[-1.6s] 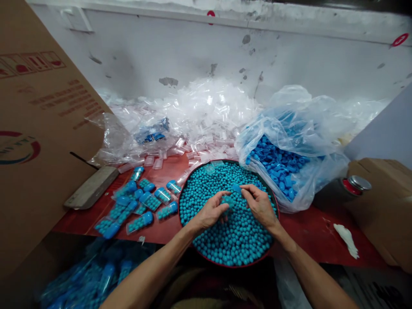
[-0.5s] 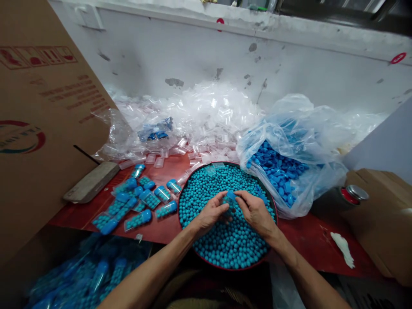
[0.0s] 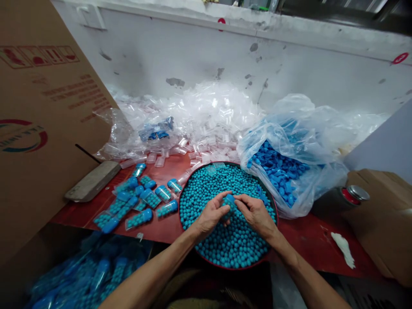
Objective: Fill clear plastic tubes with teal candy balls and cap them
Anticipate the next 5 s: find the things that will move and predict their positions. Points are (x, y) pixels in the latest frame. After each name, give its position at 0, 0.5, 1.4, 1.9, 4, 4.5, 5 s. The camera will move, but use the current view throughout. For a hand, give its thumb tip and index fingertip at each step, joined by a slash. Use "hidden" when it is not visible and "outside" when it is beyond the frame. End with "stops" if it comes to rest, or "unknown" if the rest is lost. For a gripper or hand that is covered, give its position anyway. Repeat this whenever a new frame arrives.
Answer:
clear tube of teal candy balls: (227, 208) (224, 211) (230, 219) (223, 213) (139, 193) stops
blue plastic cap: (229, 200) (226, 203) (228, 206) (224, 203) (136, 189) stops
bunch of clear plastic tubes: hidden hidden hidden hidden hidden (202, 149) (211, 152)
left hand: (232, 206)/(232, 194) (231, 204)/(230, 197) (237, 209)/(238, 204) (226, 207)/(227, 197) (203, 164)/(207, 161) (194, 148)/(191, 148) (211, 143)/(212, 146)
right hand: (237, 202)/(230, 200) (239, 209)/(231, 203) (226, 228)/(229, 196) (221, 234)/(235, 190) (224, 180)/(218, 178) (227, 143)/(220, 143) (216, 147)/(216, 145)

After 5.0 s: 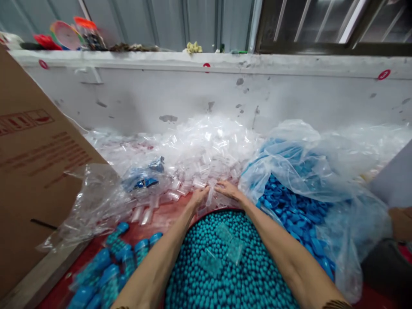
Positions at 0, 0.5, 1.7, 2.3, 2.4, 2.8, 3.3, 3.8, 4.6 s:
bunch of clear plastic tubes: (211, 196) (227, 225) (241, 248) (238, 295) (238, 298) outside (231, 282) stops
left hand: (210, 186)/(211, 186) (227, 213)/(227, 202) (220, 280)/(224, 264) outside/(240, 266) outside/(238, 266) outside/(237, 297) (242, 303)/(240, 282) (229, 278)/(225, 265) (229, 285)/(229, 273)
right hand: (216, 188)/(216, 184) (229, 209)/(223, 208) (256, 293)/(254, 284) outside/(248, 307) outside (240, 266)/(240, 247) (234, 300)/(235, 298) (233, 303)/(234, 308) (239, 293)/(234, 268)

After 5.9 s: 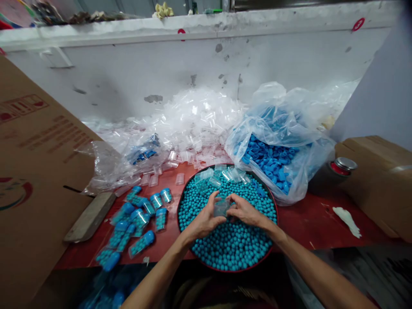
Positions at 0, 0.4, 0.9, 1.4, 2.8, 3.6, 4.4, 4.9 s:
bunch of clear plastic tubes: (221, 207) (223, 206) (229, 210) (224, 218) (226, 212) (225, 209) (225, 217) (224, 215)
left hand: (226, 220)/(219, 192) (225, 222)/(217, 189) (229, 221)/(227, 205) (233, 217)/(235, 207) (229, 229)/(225, 201) (224, 222)/(225, 206) (227, 227)/(225, 206) (224, 228)/(224, 207)
right hand: (227, 214)/(226, 206) (227, 209)/(225, 201) (232, 202)/(224, 199) (212, 201)/(213, 188) (237, 179)/(238, 173) (228, 201)/(221, 196) (218, 183)/(220, 176) (225, 200)/(219, 195)

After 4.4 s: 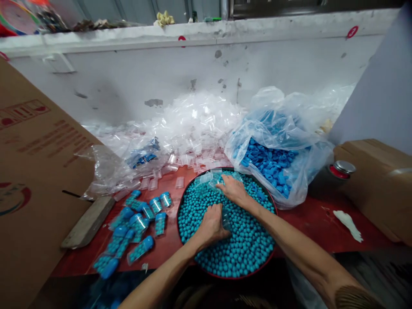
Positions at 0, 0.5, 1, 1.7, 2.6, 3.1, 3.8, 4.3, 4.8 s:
bunch of clear plastic tubes: (226, 221) (225, 219) (229, 214) (218, 213) (219, 211) (226, 204) (226, 201) (227, 199) (222, 212)
left hand: (229, 231)/(226, 210) (226, 232)/(225, 211) (230, 226)/(226, 198) (220, 226)/(212, 196) (223, 224)/(213, 197) (234, 215)/(218, 192) (235, 211)/(220, 190) (236, 211)/(220, 191) (235, 216)/(230, 198)
right hand: (219, 186)/(221, 179) (226, 204)/(220, 198) (232, 207)/(227, 206) (229, 212)/(228, 201) (243, 179)/(234, 182) (239, 177)/(229, 177) (235, 185)/(233, 183) (231, 176)/(222, 181) (213, 196)/(209, 192)

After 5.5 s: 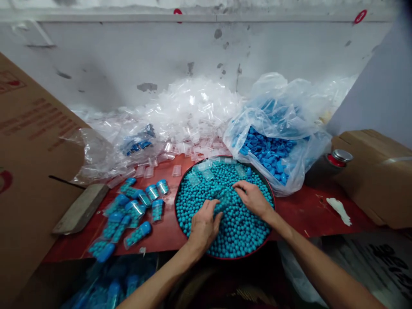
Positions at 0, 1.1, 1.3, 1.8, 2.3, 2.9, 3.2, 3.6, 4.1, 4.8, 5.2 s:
blue plastic cap: hidden (244, 182) (241, 193) (233, 191) (225, 199) (223, 204) (227, 197) (223, 206) (224, 208) (224, 204) (221, 207)
left hand: (219, 213)/(220, 203) (220, 207)/(222, 204) (220, 209)/(224, 201) (222, 209)/(226, 202) (222, 208)/(221, 199) (224, 212)/(224, 198) (223, 211)/(223, 198) (225, 214)/(224, 198) (227, 219)/(225, 198) stops
right hand: (232, 189)/(226, 188) (243, 183)/(240, 178) (244, 191)/(237, 188) (240, 196)/(237, 195) (229, 200)/(228, 200) (231, 209)/(227, 207) (233, 201)/(231, 199) (231, 209)/(227, 210) (231, 210)/(227, 211) (231, 208)/(226, 201) (228, 213)/(220, 206)

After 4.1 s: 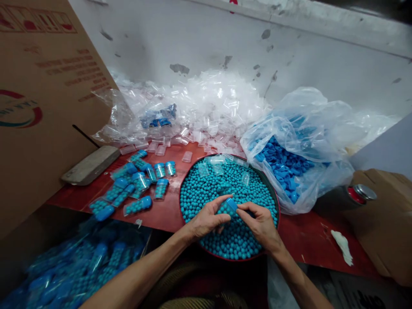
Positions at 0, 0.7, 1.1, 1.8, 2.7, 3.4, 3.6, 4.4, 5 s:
clear tube of teal candy balls: (224, 210) (223, 209) (221, 210) (221, 213) (230, 216) (226, 216) (227, 216) (223, 218) (149, 180)
blue plastic cap: (231, 206) (231, 203) (227, 205) (224, 209) (229, 204) (231, 207) (231, 207) (223, 207) (155, 175)
left hand: (232, 218)/(233, 197) (231, 218)/(231, 196) (228, 219)/(229, 199) (229, 221)/(231, 206) (235, 216)/(233, 195) (234, 217)/(232, 197) (234, 216)/(233, 199) (229, 211)/(230, 205) (164, 179)/(161, 169)
right hand: (238, 210)/(234, 210) (238, 208)/(233, 200) (234, 212)/(227, 203) (233, 216)/(224, 211) (222, 229)/(229, 196) (238, 208)/(232, 203) (239, 208)/(233, 203) (214, 227)/(223, 201) (250, 190)/(244, 187)

